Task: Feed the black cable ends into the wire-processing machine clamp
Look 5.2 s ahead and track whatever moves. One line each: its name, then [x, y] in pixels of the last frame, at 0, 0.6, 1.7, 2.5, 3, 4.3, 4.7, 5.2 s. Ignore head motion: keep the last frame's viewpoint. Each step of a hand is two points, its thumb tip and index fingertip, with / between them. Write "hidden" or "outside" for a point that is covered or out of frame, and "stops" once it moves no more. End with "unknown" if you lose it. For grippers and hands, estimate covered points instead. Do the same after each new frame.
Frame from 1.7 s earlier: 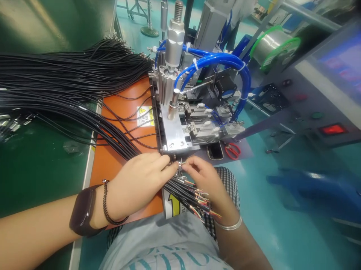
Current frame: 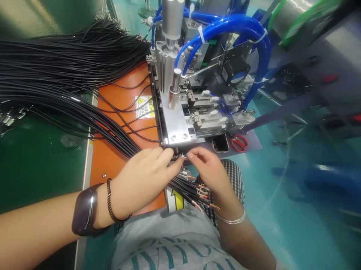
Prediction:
bundle of black cables with stripped ends: [106, 126] [106, 127] [100, 130] [95, 123] [96, 119] [92, 117] [95, 118] [100, 121]
left hand: [163, 166]/[181, 159] [163, 169]/[181, 159] [159, 176]/[164, 176] [163, 170]/[169, 169] [163, 168]/[167, 173] [164, 164]/[166, 169] [164, 165]/[166, 172] [163, 167]/[178, 160]
right hand: [188, 154]/[187, 158] [187, 155]/[188, 160] [186, 155]/[186, 159] [186, 171]/[180, 170] [197, 173]/[189, 168] [188, 159]/[186, 159] [182, 163]/[176, 165] [188, 160]/[187, 164]

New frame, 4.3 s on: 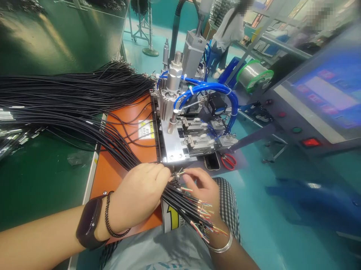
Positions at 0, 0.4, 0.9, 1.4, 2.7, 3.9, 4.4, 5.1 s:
bundle of black cables with stripped ends: [108, 140] [110, 140] [112, 142] [115, 142] [111, 150] [111, 144] stops
left hand: [163, 180]/[164, 185] [163, 181]/[164, 188] [162, 184]/[175, 177] [161, 185]/[177, 178] [153, 196]/[163, 181] [160, 190]/[167, 186] [160, 190]/[165, 189] [162, 184]/[175, 176]
right hand: [184, 176]/[182, 176] [179, 179]/[173, 181] [184, 177]/[183, 181] [182, 175]/[182, 176] [187, 173]/[185, 172] [187, 181]/[186, 181] [183, 180]/[181, 185] [183, 180]/[182, 180]

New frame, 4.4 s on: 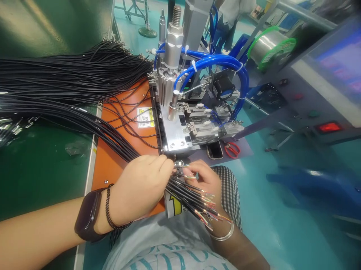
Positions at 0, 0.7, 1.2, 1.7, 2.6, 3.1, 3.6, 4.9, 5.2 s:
bundle of black cables with stripped ends: [107, 133] [110, 133] [111, 133] [113, 134] [116, 137] [114, 137] [114, 138] [104, 139] [99, 136]
left hand: [162, 179]/[166, 178] [163, 173]/[177, 165] [161, 173]/[179, 165] [163, 174]/[181, 165] [161, 175]/[181, 165] [163, 176]/[180, 165] [163, 178]/[183, 163] [159, 182]/[165, 181] [158, 182]/[163, 185]
right hand: [185, 168]/[183, 174] [185, 168]/[185, 169] [185, 166]/[186, 167] [186, 163]/[185, 165] [186, 160]/[185, 165] [186, 161]/[185, 164] [183, 161]/[184, 166] [187, 170]/[187, 162] [188, 194]/[182, 192]

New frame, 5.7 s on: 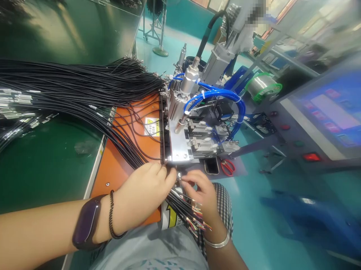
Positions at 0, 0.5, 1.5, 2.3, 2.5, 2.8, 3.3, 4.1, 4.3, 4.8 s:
bundle of black cables with stripped ends: [113, 137] [115, 136] [117, 136] [119, 137] [122, 139] [123, 141] stops
left hand: [161, 182]/[169, 176] [170, 181]/[175, 180] [166, 181]/[168, 186] [163, 183]/[178, 173] [167, 184]/[180, 175] [165, 182]/[179, 174] [165, 180]/[174, 178] [166, 179]/[179, 176] [166, 180]/[179, 176] [163, 182]/[180, 174]
right hand: [183, 182]/[181, 181] [187, 182]/[186, 183] [180, 179]/[178, 184] [183, 175]/[184, 181] [184, 174]/[187, 181] [182, 175]/[184, 179] [185, 176]/[184, 179] [183, 176]/[184, 179] [184, 175]/[184, 176] [183, 172]/[182, 173]

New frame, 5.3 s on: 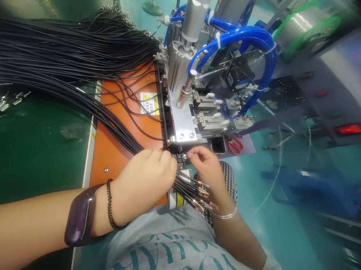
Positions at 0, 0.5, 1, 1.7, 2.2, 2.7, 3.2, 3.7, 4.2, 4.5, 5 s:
bundle of black cables with stripped ends: [107, 121] [104, 123] [99, 116] [96, 115] [95, 116] [96, 115] [98, 115] [110, 115] [110, 116] [110, 118] [108, 119]
left hand: [163, 166]/[166, 172] [161, 173]/[167, 169] [157, 170]/[163, 171] [175, 168]/[180, 165] [167, 166]/[171, 169] [166, 164]/[170, 170] [168, 164]/[175, 165] [166, 163]/[181, 158] [169, 163]/[180, 160] [169, 163]/[184, 158] [171, 164]/[184, 158]
right hand: [189, 153]/[189, 156] [198, 166]/[196, 160] [188, 180]/[184, 177] [193, 170]/[188, 169] [196, 166]/[193, 162] [194, 159]/[192, 160] [188, 156]/[184, 160] [191, 156]/[188, 161] [188, 157]/[189, 162] [191, 155]/[188, 155] [188, 154]/[186, 154]

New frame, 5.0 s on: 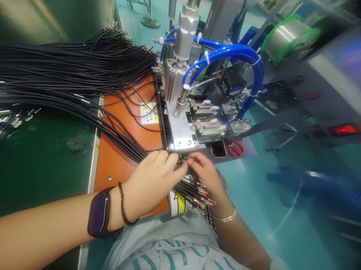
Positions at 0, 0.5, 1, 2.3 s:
left hand: [171, 170]/[184, 164] [165, 176]/[170, 181] [166, 177]/[169, 179] [175, 176]/[178, 175]
right hand: [188, 160]/[186, 160] [189, 159]/[188, 162] [189, 162]/[188, 163] [188, 174]/[184, 172]

